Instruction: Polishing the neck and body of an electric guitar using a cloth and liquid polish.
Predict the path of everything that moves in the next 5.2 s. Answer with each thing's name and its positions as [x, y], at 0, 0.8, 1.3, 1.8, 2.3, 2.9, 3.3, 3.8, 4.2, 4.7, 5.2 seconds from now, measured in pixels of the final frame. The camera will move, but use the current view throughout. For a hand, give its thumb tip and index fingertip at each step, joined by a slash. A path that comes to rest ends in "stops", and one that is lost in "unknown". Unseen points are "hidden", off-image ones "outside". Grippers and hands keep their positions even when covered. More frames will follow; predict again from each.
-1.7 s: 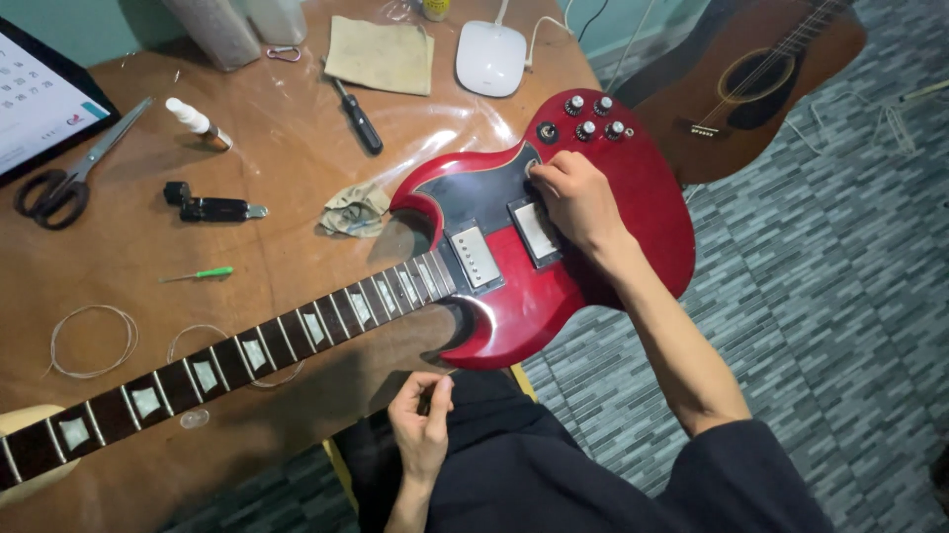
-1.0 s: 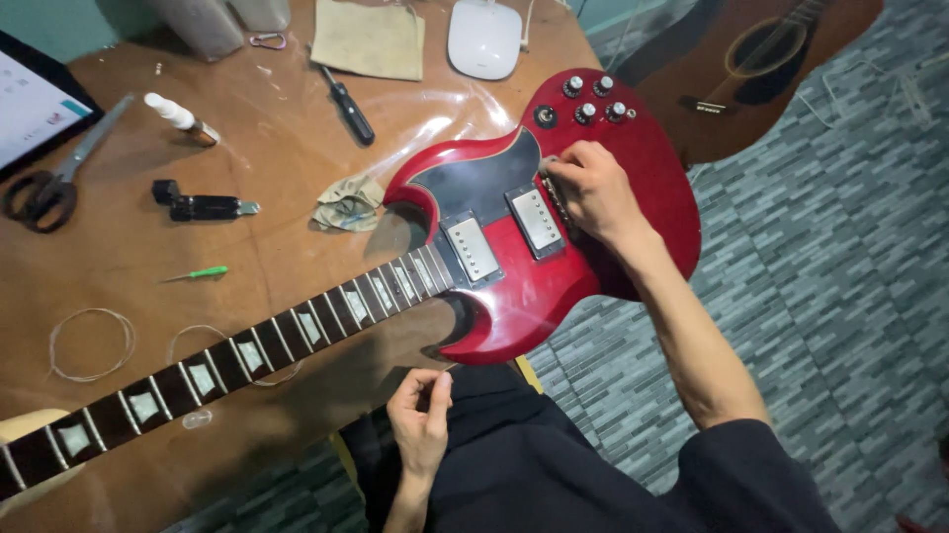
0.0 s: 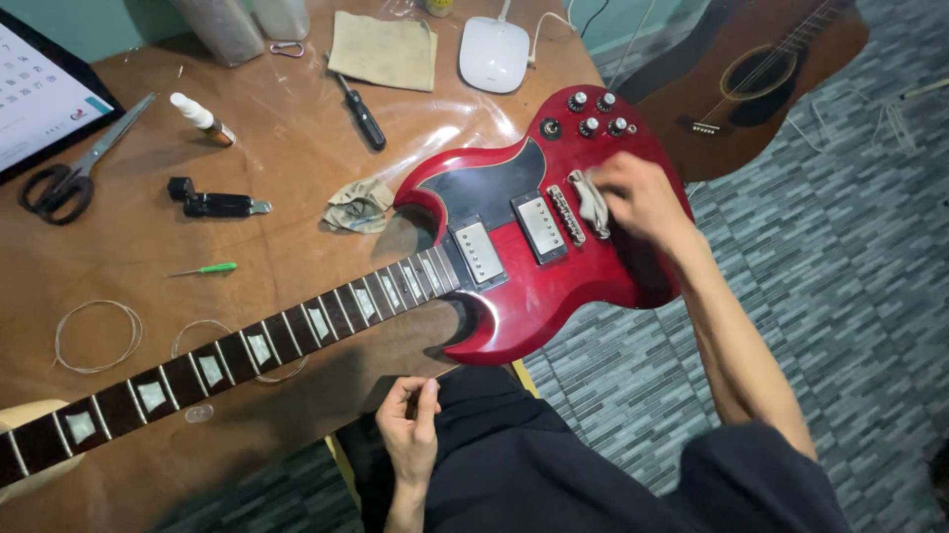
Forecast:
small grey polishing cloth: [590, 201] [583, 189] [602, 257] [530, 296] [475, 333] [482, 370] [484, 388] [451, 387] [493, 398] [516, 322] [525, 302]
left hand: [430, 382]/[437, 396] [439, 384]/[445, 398] [437, 377]/[442, 390] [440, 367]/[436, 345] [418, 368]/[433, 343] [496, 405]/[460, 342] [466, 379]/[454, 404] [447, 341]/[443, 344] [527, 482]/[467, 366] [476, 301]/[450, 291] [413, 365]/[404, 355]
right hand: [601, 190]/[589, 185] [572, 155]/[571, 149] [613, 253]/[617, 229] [511, 351]/[510, 300] [462, 419]/[446, 363] [501, 370]/[491, 346] [540, 354]/[540, 331] [456, 446]/[460, 420] [535, 378]/[531, 368] [547, 280]/[561, 243] [529, 311]/[551, 261]

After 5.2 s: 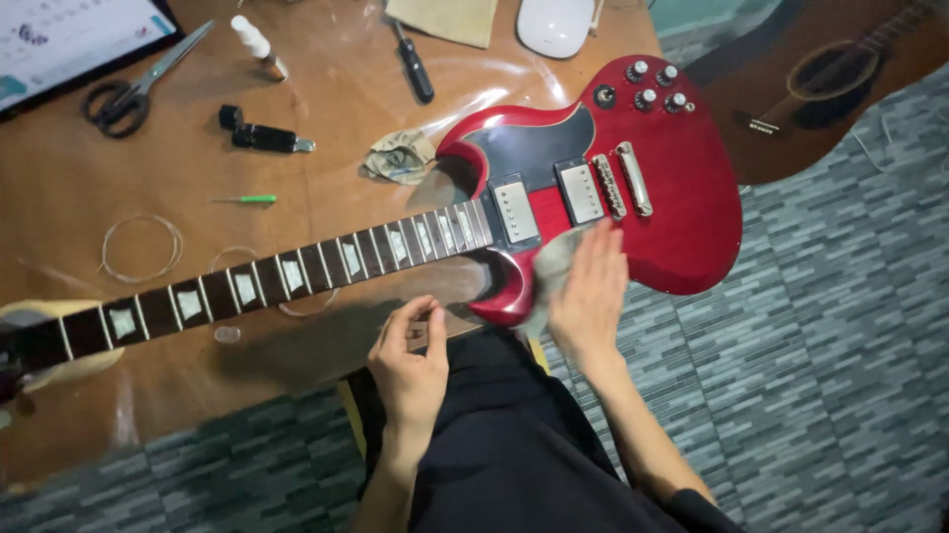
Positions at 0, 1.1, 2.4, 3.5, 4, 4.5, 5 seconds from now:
small grey polishing cloth: [555, 269] [519, 272] [563, 264] [535, 269] [427, 155] [513, 139] [548, 132]
left hand: [437, 311]/[430, 300] [407, 307]/[416, 294] [470, 297]/[489, 294] [454, 298]/[490, 297] [449, 299]/[486, 299] [449, 297]/[487, 300] [455, 301]/[488, 299]
right hand: [557, 279]/[587, 230] [497, 331]/[498, 283] [531, 286]/[569, 254] [516, 279]/[549, 207] [407, 175]/[427, 173] [492, 119]/[512, 100] [544, 98]/[583, 136]

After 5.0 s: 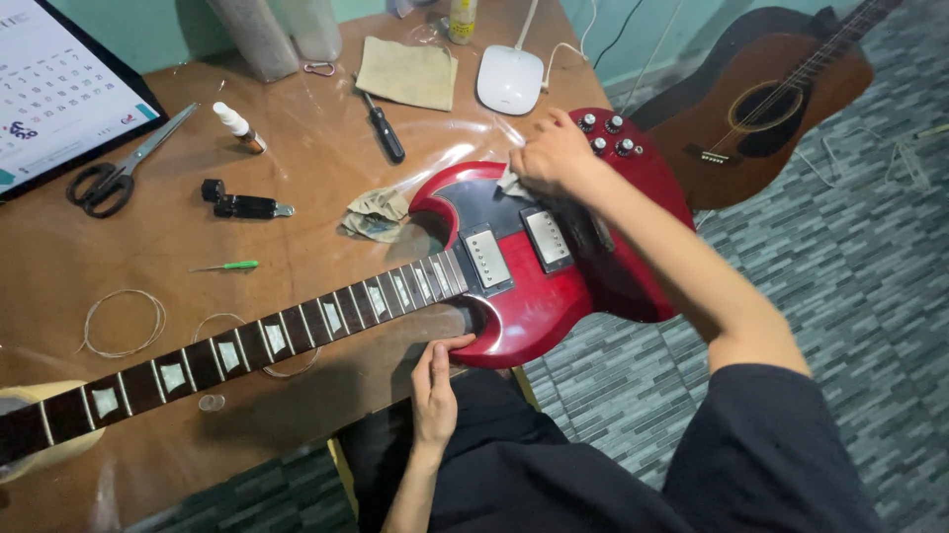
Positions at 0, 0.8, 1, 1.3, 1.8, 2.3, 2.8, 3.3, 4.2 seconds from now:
small grey polishing cloth: [515, 179] [668, 245] [621, 271] [550, 297] [539, 305] [583, 286] [500, 331] [514, 327] [639, 219]
left hand: [438, 346]/[470, 341] [440, 343]/[469, 340] [442, 343]/[471, 336] [447, 344]/[473, 337] [441, 338]/[469, 341] [442, 337]/[470, 336] [416, 356]/[428, 343] [396, 362]/[413, 350] [480, 346]/[470, 345]
right hand: [506, 149]/[547, 180] [683, 236]/[679, 214] [614, 307]/[635, 256] [518, 350]/[543, 305] [528, 348]/[530, 303] [538, 338]/[547, 297] [459, 382]/[450, 338] [450, 371]/[436, 353] [619, 241]/[625, 202]

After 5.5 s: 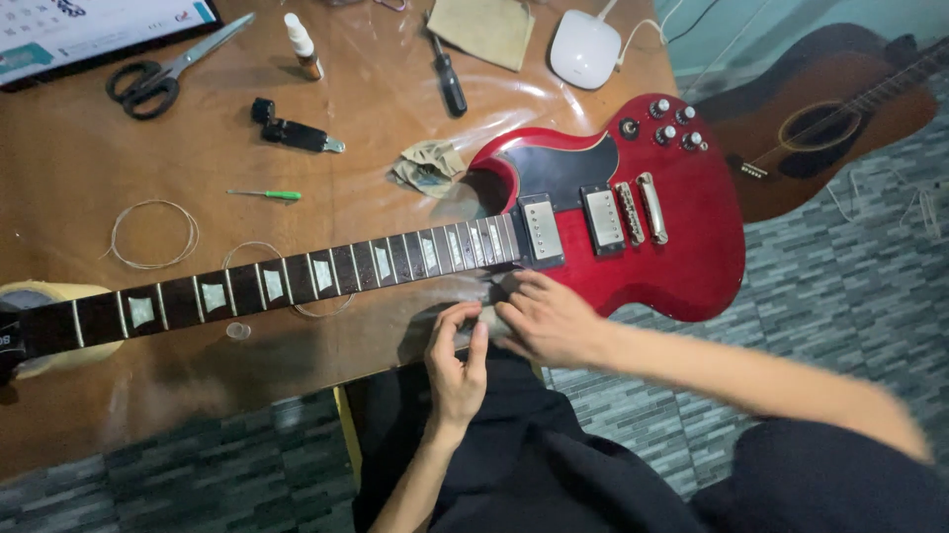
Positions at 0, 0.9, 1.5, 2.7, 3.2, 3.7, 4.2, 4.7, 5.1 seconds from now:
small grey polishing cloth: [494, 318] [690, 197] [700, 255] [694, 212] [705, 251] [699, 260] [667, 254] [613, 191] [618, 203]
left hand: [481, 321]/[480, 312] [544, 316]/[525, 294] [538, 317]/[523, 297] [542, 317]/[524, 298] stops
right hand: [496, 344]/[500, 308] [663, 217]/[672, 182] [659, 282]/[665, 236] [677, 219]/[672, 180] [686, 272]/[680, 229] [684, 277]/[676, 256] [645, 287]/[650, 252] [614, 188]/[609, 176] [633, 192]/[627, 140]

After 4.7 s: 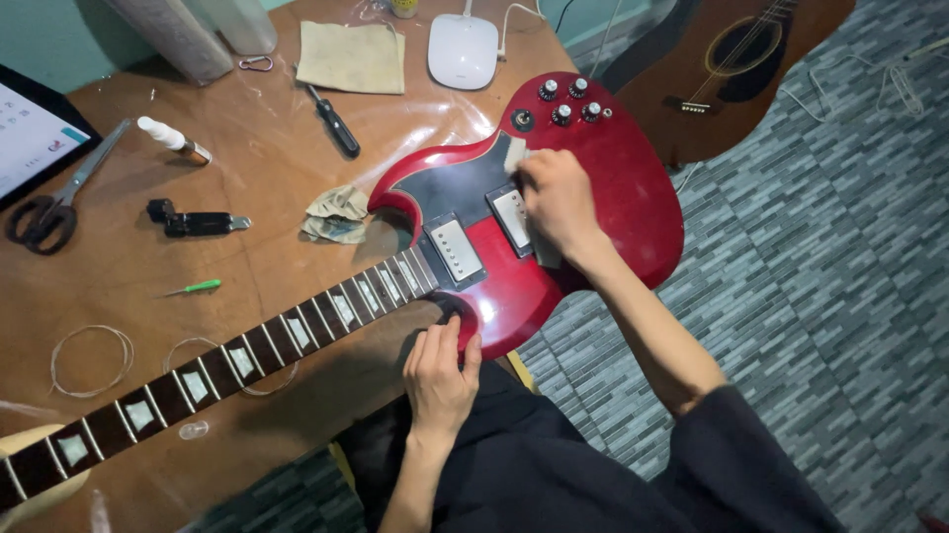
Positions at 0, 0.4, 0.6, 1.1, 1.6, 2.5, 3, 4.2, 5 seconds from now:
small grey polishing cloth: [526, 185] [541, 193] [541, 196] [565, 209] [540, 179] [503, 151] [516, 132] hidden [653, 31]
right hand: [527, 181]/[517, 172] [555, 177]/[529, 129] [550, 166]/[513, 127] [559, 262]/[570, 196] [538, 223]/[550, 156] [535, 167]/[534, 168] [514, 161]/[519, 152] [514, 101]/[515, 96] [648, 14]/[654, 7]

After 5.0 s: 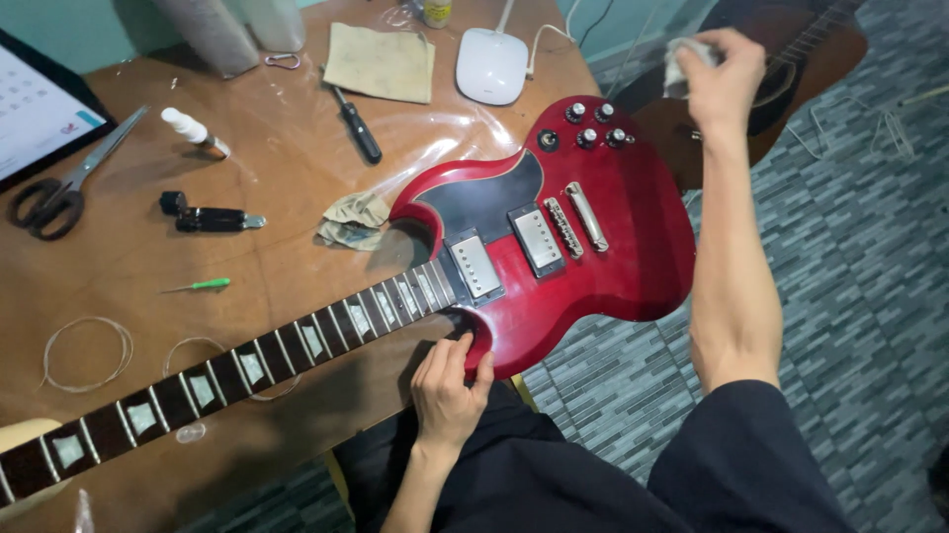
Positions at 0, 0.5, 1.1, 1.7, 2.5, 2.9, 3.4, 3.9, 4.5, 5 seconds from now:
small grey polishing cloth: [684, 64] [603, 75] [621, 171] [652, 97] [658, 243] [480, 340] [449, 330] [501, 331] [407, 271] [405, 312]
left hand: [489, 352]/[472, 337] [489, 353]/[474, 337] [488, 351]/[472, 337] [488, 352]/[474, 338] [486, 357]/[466, 336] [433, 376]/[438, 362] [442, 386]/[432, 348] [463, 382]/[453, 360] [370, 401]/[356, 384] [371, 402]/[363, 390]
right hand: [680, 47]/[687, 41] [616, 77]/[602, 62] [634, 172]/[614, 169] [669, 92]/[659, 81] [653, 245]/[655, 240] [491, 359]/[488, 348] [458, 334]/[448, 327] [529, 342]/[501, 334] [433, 305]/[410, 281] [422, 323]/[402, 319]

